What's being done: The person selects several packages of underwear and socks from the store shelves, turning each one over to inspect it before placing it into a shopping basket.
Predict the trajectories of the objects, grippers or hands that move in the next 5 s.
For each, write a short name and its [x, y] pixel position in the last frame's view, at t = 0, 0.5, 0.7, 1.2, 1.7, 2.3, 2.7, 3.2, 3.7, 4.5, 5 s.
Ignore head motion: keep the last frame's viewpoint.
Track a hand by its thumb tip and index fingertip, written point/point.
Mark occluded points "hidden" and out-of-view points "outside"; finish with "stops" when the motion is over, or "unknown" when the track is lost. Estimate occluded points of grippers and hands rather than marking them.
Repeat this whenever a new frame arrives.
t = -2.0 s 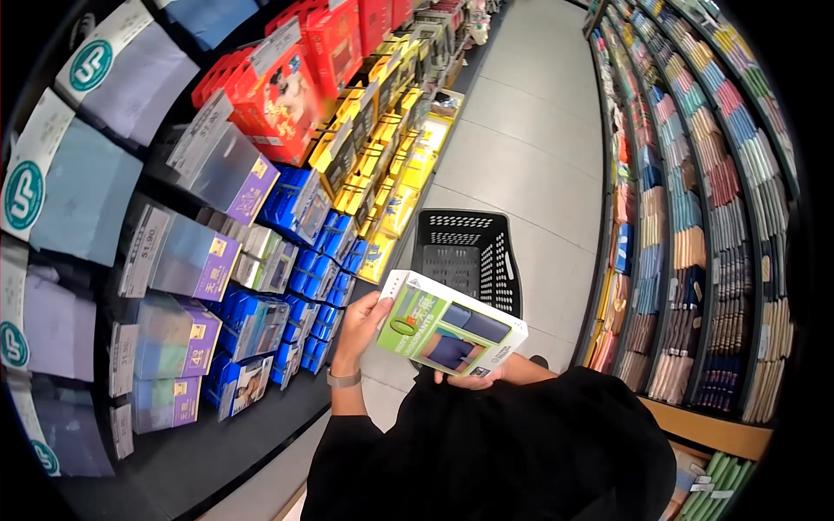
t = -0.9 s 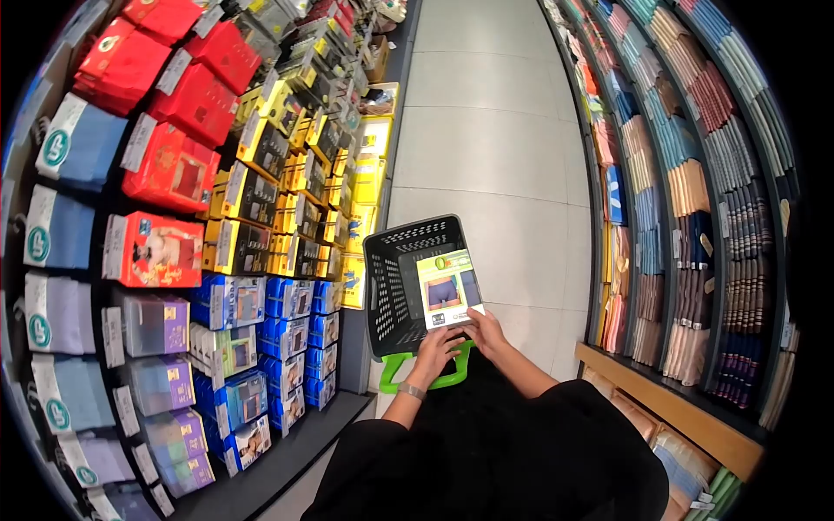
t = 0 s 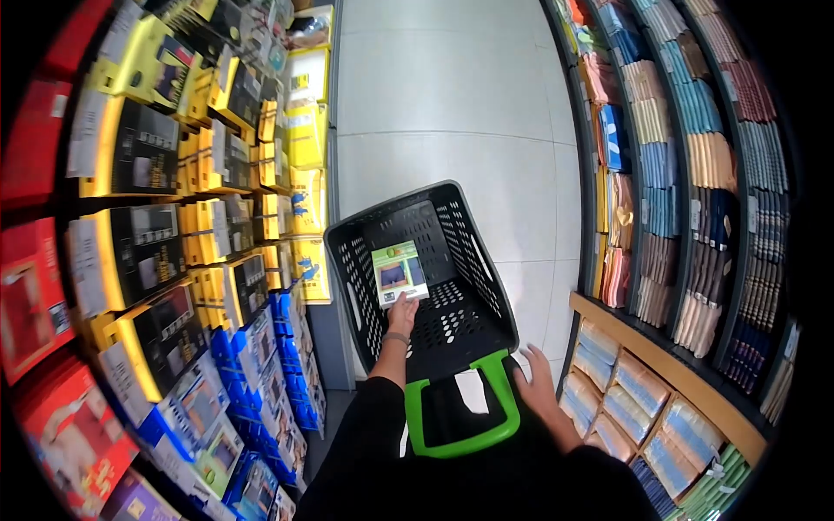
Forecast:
green and white underwear box: [399, 274] [389, 244] [384, 238] [385, 239] [378, 106] stops
black shopping basket with green handle: [420, 287] [417, 278] [414, 275] [416, 276] [421, 285] [422, 296] [437, 296] [423, 251] [405, 190] [404, 111] [412, 119]
left hand: [403, 291]/[405, 290] [394, 260]/[394, 260] [390, 253]/[390, 254] [386, 261]/[387, 260] [412, 287]/[413, 284] [460, 433]/[446, 439] [479, 437]/[465, 441] [459, 402]/[446, 404] [431, 323]/[411, 331] [427, 176]/[414, 191] [475, 209]/[461, 221]
right hand: [517, 373]/[525, 352] [500, 393]/[506, 376] [501, 391]/[505, 376] [502, 395]/[500, 384] [504, 402]/[507, 380] [493, 434]/[489, 422] [494, 450]/[497, 419] [478, 417]/[486, 386] [454, 347]/[469, 319] [465, 213]/[477, 198] [507, 242]/[500, 223]

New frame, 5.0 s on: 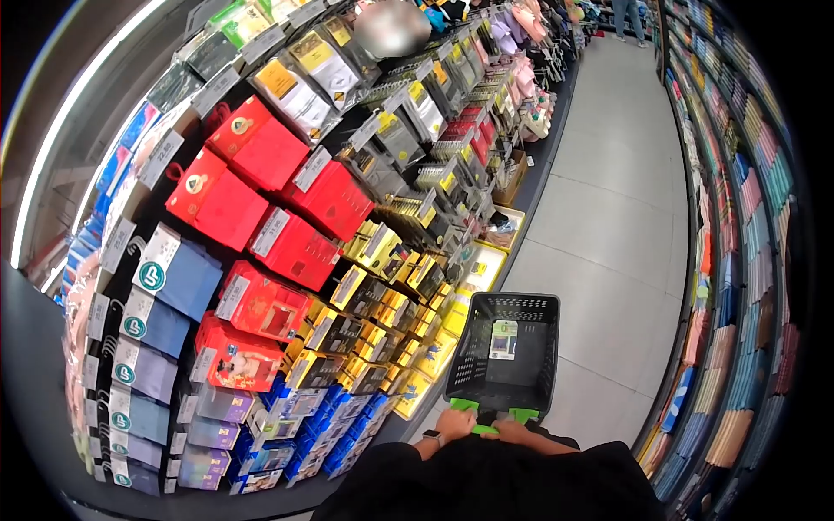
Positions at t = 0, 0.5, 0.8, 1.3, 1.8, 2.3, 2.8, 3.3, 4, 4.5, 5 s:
black shopping basket with green handle: [506, 352] [515, 337] [514, 326] [515, 319] stops
red underwear box: [301, 253] [301, 253] [301, 253] [301, 253] [301, 253] [301, 253] [301, 253] [301, 253] [307, 252] [326, 257] [449, 294]
left hand: [473, 417]/[467, 418] [474, 381]/[467, 384] [477, 369]/[472, 371] [478, 361]/[473, 363] [479, 357]/[477, 359] [474, 354]/[471, 358] [400, 311]/[401, 309] [315, 285]/[296, 285] [315, 267]/[308, 265] [327, 285]/[324, 276] [429, 308]/[436, 303]
right hand: [482, 439]/[494, 431] [480, 406]/[492, 403] [482, 391]/[497, 390] [480, 376]/[497, 385] [493, 371]/[501, 379] [495, 372]/[500, 377] [497, 372]/[501, 378] [501, 371]/[503, 377] [501, 371]/[502, 378] [499, 371]/[503, 379] [506, 317]/[496, 325]

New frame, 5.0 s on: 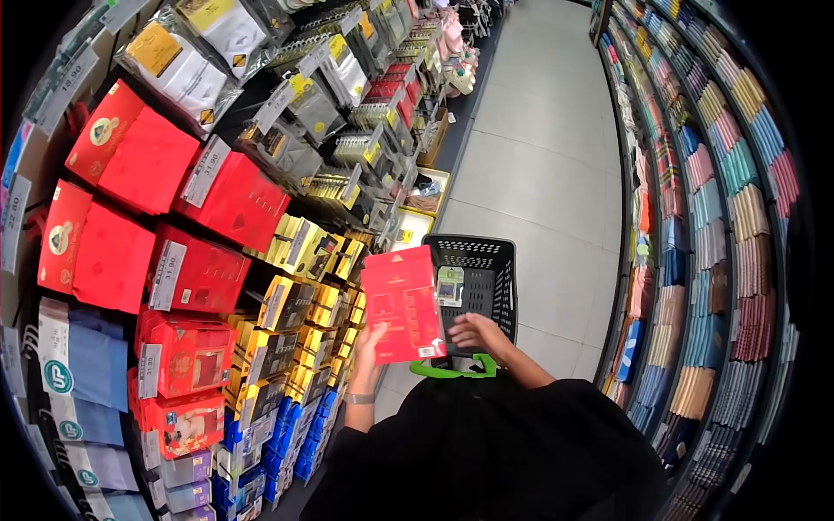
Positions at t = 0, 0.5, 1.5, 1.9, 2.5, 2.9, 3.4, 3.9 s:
red underwear box: [403, 305] [504, 294] [458, 313] [480, 309] [515, 304] [529, 304] [510, 300] [473, 286]
left hand: [382, 325]/[386, 315] [465, 346]/[475, 331] [447, 336]/[439, 316] [454, 337]/[460, 333] [480, 337]/[488, 335] [496, 338]/[502, 336] [482, 320]/[482, 324] [459, 304]/[459, 309]
right hand: [468, 318]/[458, 326] [482, 297]/[460, 314] [493, 299]/[477, 303] [507, 309]/[500, 311] [535, 308]/[530, 310] [545, 308]/[539, 309] [542, 331]/[535, 332] [504, 361]/[507, 361]

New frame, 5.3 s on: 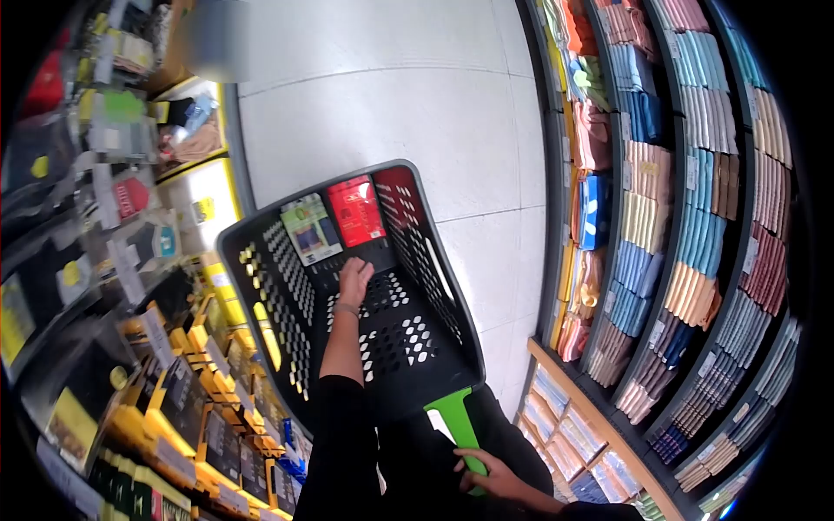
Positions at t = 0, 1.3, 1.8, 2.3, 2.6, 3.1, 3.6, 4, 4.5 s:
black shopping basket with green handle: [354, 293] [379, 346] [369, 311] [342, 216] [328, 143] [325, 72] [321, 67] [324, 67] [307, 75]
left hand: [358, 258]/[360, 260] [466, 502]/[460, 499] [422, 517]/[408, 514] [391, 507]/[370, 498] [372, 473]/[346, 461] [369, 381]/[346, 389] [336, 315]/[329, 299] [231, 399]/[241, 389] [104, 440]/[115, 436]
right hand: [469, 476]/[458, 451] [488, 498]/[490, 477] [455, 505]/[459, 486] [445, 480]/[451, 455] [456, 410]/[457, 386] [487, 268]/[479, 260] [545, 240]/[530, 234] [550, 242]/[534, 241] [499, 192]/[500, 220]

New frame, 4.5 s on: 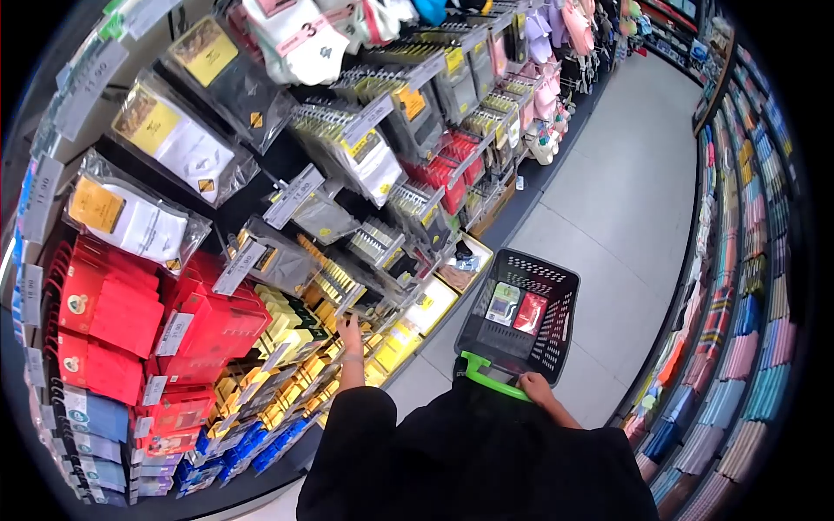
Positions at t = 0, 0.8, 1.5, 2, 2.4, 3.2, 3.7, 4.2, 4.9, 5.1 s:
black socks pack with yellow label: [373, 307] [386, 307] [505, 317] [550, 342] [569, 356] [595, 358] [597, 346] [589, 355] [599, 343] [583, 343]
left hand: [354, 314]/[343, 315] [366, 314]/[369, 316] [477, 319]/[479, 319] [509, 302]/[514, 303] [522, 319]/[521, 326] [554, 328]/[551, 340] [555, 334]/[551, 348] [563, 335]/[560, 349] [553, 331]/[559, 325] [558, 339]/[560, 326]
right hand: [523, 377]/[520, 385] [527, 373]/[522, 380] [533, 339]/[524, 334] [581, 361]/[571, 359] [610, 363]/[594, 364] [640, 356]/[634, 343] [629, 326]/[629, 310] [611, 329]/[602, 315] [575, 335]/[579, 364] [558, 344]/[557, 372]

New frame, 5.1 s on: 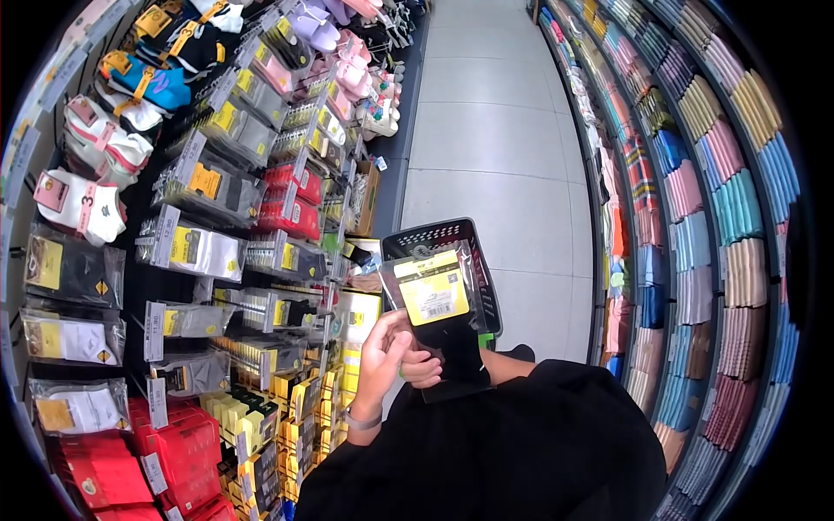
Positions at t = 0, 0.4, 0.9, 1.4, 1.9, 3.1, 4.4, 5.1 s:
black socks pack with yellow label: [440, 319] [423, 328] [423, 319] [438, 315] [445, 316] [440, 314] [434, 263] [434, 263]
left hand: [406, 332]/[407, 315] [387, 336]/[394, 334] [388, 332]/[394, 329] [409, 334]/[414, 330] [422, 336]/[426, 337] [435, 319]/[436, 320] [450, 320]/[451, 327] [448, 350]/[443, 361]
right hand: [412, 336]/[426, 362] [397, 346]/[403, 373] [413, 339]/[401, 373] [436, 347]/[421, 374] [446, 345]/[432, 378] [489, 323]/[485, 320] [456, 348]/[457, 346] [470, 365]/[477, 352]

